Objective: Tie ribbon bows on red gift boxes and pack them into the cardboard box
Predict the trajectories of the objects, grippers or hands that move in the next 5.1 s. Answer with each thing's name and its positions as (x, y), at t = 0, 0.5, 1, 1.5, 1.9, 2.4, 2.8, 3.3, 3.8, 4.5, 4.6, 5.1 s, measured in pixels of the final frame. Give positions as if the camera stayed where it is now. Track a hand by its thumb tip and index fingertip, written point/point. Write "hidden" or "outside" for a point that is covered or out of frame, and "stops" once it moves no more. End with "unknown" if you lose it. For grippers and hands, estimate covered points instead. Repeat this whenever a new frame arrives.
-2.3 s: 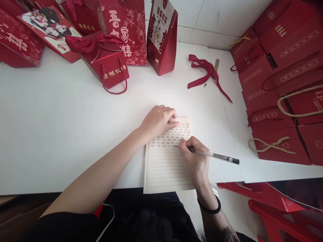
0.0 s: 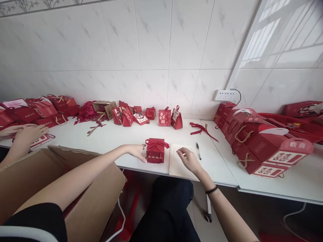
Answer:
right hand: (180, 152)/(179, 155) (178, 162)/(177, 164) (173, 143)/(170, 153) (168, 141)/(167, 150) (169, 145)/(168, 151) (172, 142)/(170, 149) (175, 138)/(176, 143) (166, 143)/(170, 151) (167, 146)/(173, 155) (170, 145)/(172, 156) stops

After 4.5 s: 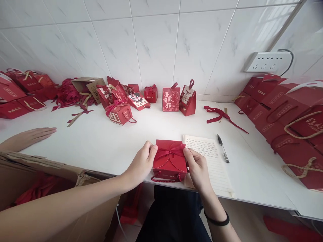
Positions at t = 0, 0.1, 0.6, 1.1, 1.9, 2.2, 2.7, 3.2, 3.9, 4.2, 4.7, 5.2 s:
red gift box with bow and gold lettering: (170, 160) (169, 160) (171, 159) (172, 160) (172, 162) (172, 161) (175, 161) (176, 162) (176, 164) (175, 166) (171, 155) (176, 163)
left hand: (157, 144)/(152, 155) (157, 144)/(152, 154) (165, 149)/(159, 151) (162, 146)/(159, 152) (158, 146)/(156, 156) (157, 146)/(156, 156) (159, 146)/(156, 157) (164, 145)/(157, 159) (165, 146)/(158, 156) (163, 147)/(159, 152) (162, 145)/(156, 154) (166, 153)/(162, 155)
right hand: (184, 147)/(186, 163) (184, 148)/(186, 163) (186, 148)/(188, 163) (187, 149)/(191, 164) (188, 150)/(186, 161) (189, 150)/(186, 161) (191, 151)/(189, 161) (195, 149)/(194, 164) (191, 151)/(193, 167) (190, 156)/(191, 168) unknown

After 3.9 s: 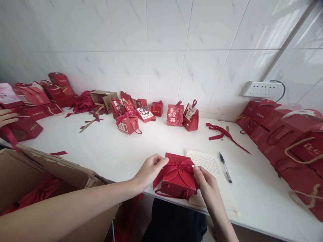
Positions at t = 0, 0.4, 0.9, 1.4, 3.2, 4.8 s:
red gift box with bow and gold lettering: (178, 175) (177, 178) (174, 167) (178, 175) (84, 163) hidden
left hand: (169, 156)/(162, 166) (167, 158)/(162, 163) (166, 156)/(160, 164) (169, 164)/(165, 166) (54, 145)/(84, 143) unknown

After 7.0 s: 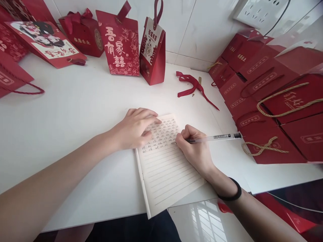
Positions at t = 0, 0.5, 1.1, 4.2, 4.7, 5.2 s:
black and clear pen: (209, 138) (209, 137) (227, 141) (180, 123) stops
red gift box with bow and cream side label: (10, 75) (10, 75) (10, 75) outside (18, 104) hidden
left hand: (149, 131)/(160, 124) (149, 131)/(160, 124) (149, 132)/(160, 125) outside outside unknown
right hand: (179, 135)/(189, 143) (179, 136)/(189, 143) (193, 123)/(200, 135) (170, 109)/(168, 108) unknown

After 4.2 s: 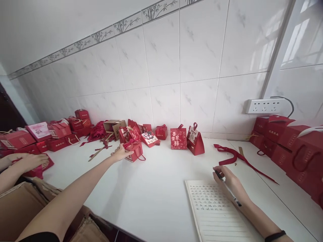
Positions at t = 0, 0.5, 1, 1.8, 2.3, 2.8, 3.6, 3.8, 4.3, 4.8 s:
black and clear pen: (227, 187) (228, 187) (230, 188) (239, 201) stops
red gift box with bow and cream side label: (134, 151) (142, 162) (108, 134) (174, 211) (170, 207) (173, 209) (173, 219) stops
left hand: (135, 151)/(125, 143) (137, 167)/(132, 149) (107, 135)/(83, 121) (157, 205)/(160, 180) (158, 195)/(157, 197) (155, 190)/(159, 186) (162, 195)/(166, 187) (157, 203)/(157, 197) (157, 202)/(150, 212) (158, 191)/(157, 190)

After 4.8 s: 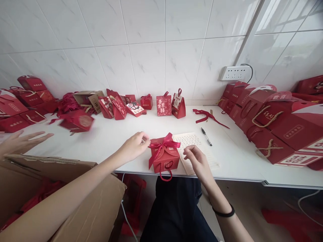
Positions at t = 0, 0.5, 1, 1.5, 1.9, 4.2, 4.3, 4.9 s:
black and clear pen: (206, 136) (206, 136) (206, 136) (206, 136) (206, 136) hidden hidden (219, 125)
red gift box with bow and cream side label: (165, 155) (163, 155) (163, 156) (163, 155) (162, 155) (67, 209) (70, 202) hidden
left hand: (151, 141)/(150, 143) (155, 138)/(151, 142) (156, 143)/(155, 144) (152, 145)/(154, 140) (147, 145)/(144, 149) (74, 213)/(62, 203) (79, 199)/(75, 193) unknown
right hand: (185, 149)/(185, 152) (164, 161)/(171, 142) stops

